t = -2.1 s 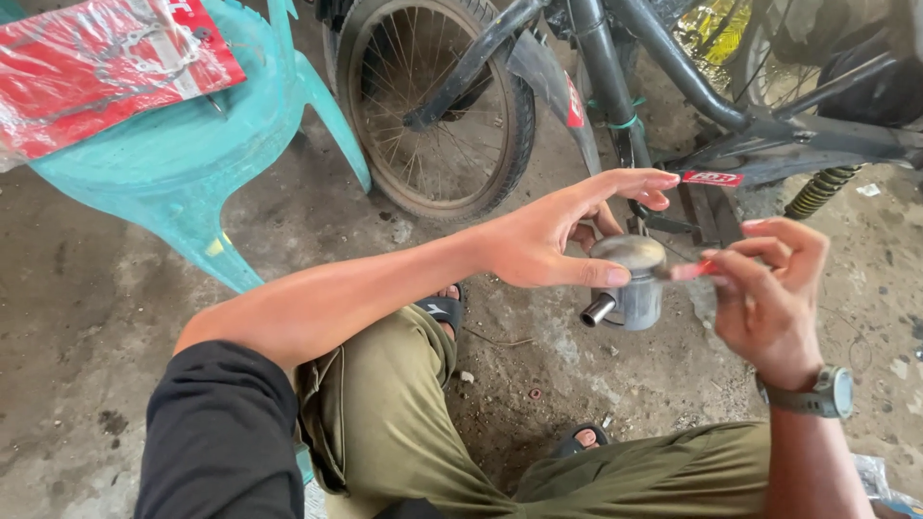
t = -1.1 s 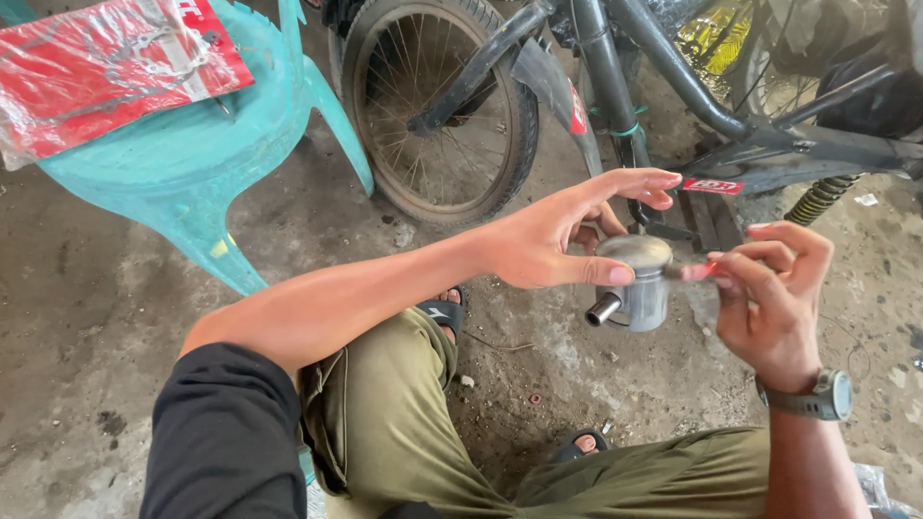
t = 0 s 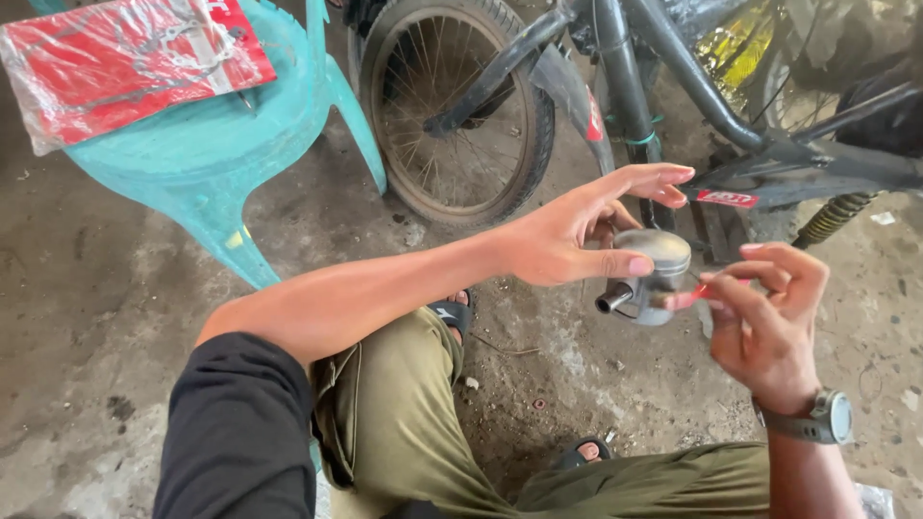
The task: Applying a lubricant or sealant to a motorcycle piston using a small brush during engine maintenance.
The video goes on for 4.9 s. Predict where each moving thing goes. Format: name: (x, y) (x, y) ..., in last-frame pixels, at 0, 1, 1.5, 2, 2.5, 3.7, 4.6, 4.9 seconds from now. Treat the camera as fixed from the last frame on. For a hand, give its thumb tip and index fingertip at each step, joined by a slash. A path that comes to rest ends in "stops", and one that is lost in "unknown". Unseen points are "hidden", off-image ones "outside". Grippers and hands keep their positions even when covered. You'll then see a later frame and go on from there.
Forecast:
silver piston with wrist pin: (649, 277) (639, 285) (637, 285) (638, 289) (637, 288) (636, 283) (630, 285) (626, 279)
small red-handled brush: (692, 296) (708, 273) (697, 287) (700, 287) (708, 277) (693, 292) (688, 298) (698, 304)
left hand: (647, 265)/(685, 175) (638, 276)/(686, 178) (637, 278)/(682, 177) (639, 283)/(687, 183) (636, 283)/(683, 186) (633, 282)/(682, 182) (629, 285)/(678, 183) (627, 273)/(673, 179)
right hand: (716, 295)/(707, 278) (731, 279)/(726, 266) (717, 288)/(712, 274) (725, 284)/(716, 269) (731, 279)/(724, 269) (729, 283)/(712, 275) (719, 274)/(702, 270) (715, 277)/(713, 272)

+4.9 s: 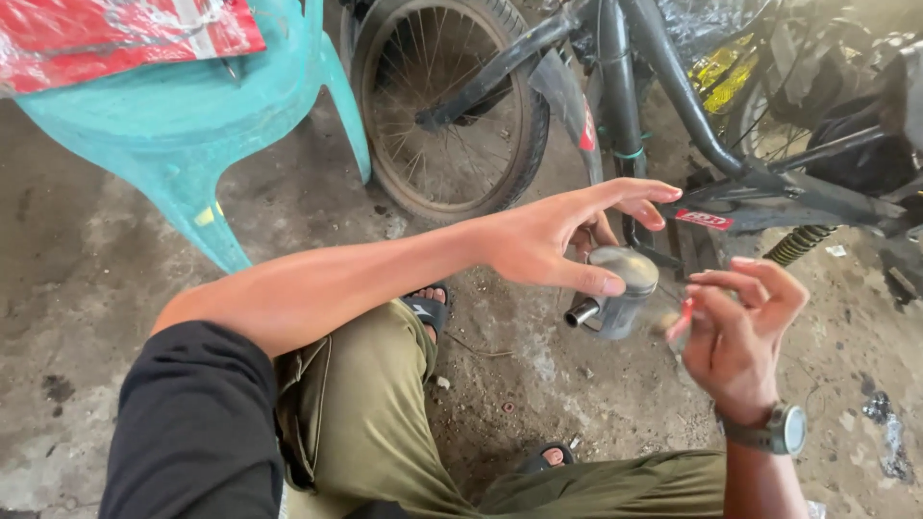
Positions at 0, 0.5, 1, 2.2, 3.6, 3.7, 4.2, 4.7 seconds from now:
silver piston with wrist pin: (620, 291) (633, 299) (661, 309) (671, 313) (663, 309) (661, 310) (644, 305) (631, 302)
small red-handled brush: (681, 320) (688, 277) (734, 304) (716, 295) (702, 323) (693, 334) (702, 309) (679, 315)
left hand: (623, 286)/(675, 195) (637, 292)/(693, 201) (658, 306)/(715, 215) (670, 314)/(728, 218) (662, 313)/(723, 217) (660, 313)/(721, 220) (649, 312)/(706, 224) (635, 309)/(694, 221)
right hand: (699, 295)/(698, 290) (701, 273)/(691, 270) (743, 304)/(733, 285) (738, 294)/(725, 288) (707, 304)/(702, 302) (688, 311)/(693, 308) (691, 292)/(710, 289) (694, 301)/(688, 293)

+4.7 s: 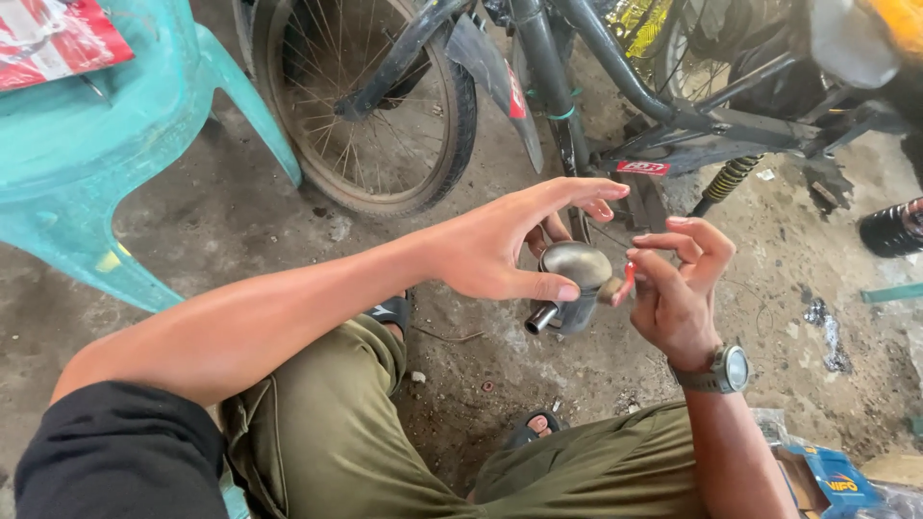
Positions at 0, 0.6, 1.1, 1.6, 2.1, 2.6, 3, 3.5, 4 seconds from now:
silver piston with wrist pin: (573, 284) (573, 286) (585, 288) (600, 288) (594, 287) (575, 284) (567, 280) (572, 278) (579, 278)
left hand: (578, 291)/(622, 191) (578, 294)/(622, 192) (592, 297)/(636, 196) (601, 299)/(647, 195) (595, 299)/(638, 196) (578, 298)/(622, 188) (568, 295)/(611, 186) (572, 292)/(617, 184) (579, 289)/(621, 180)
right hand: (637, 264)/(631, 257) (641, 252)/(637, 251) (645, 264)/(645, 254) (653, 267)/(648, 261) (667, 259)/(652, 254) (638, 263)/(629, 261) (633, 254)/(626, 253) (634, 256)/(626, 256) (645, 260)/(636, 251)

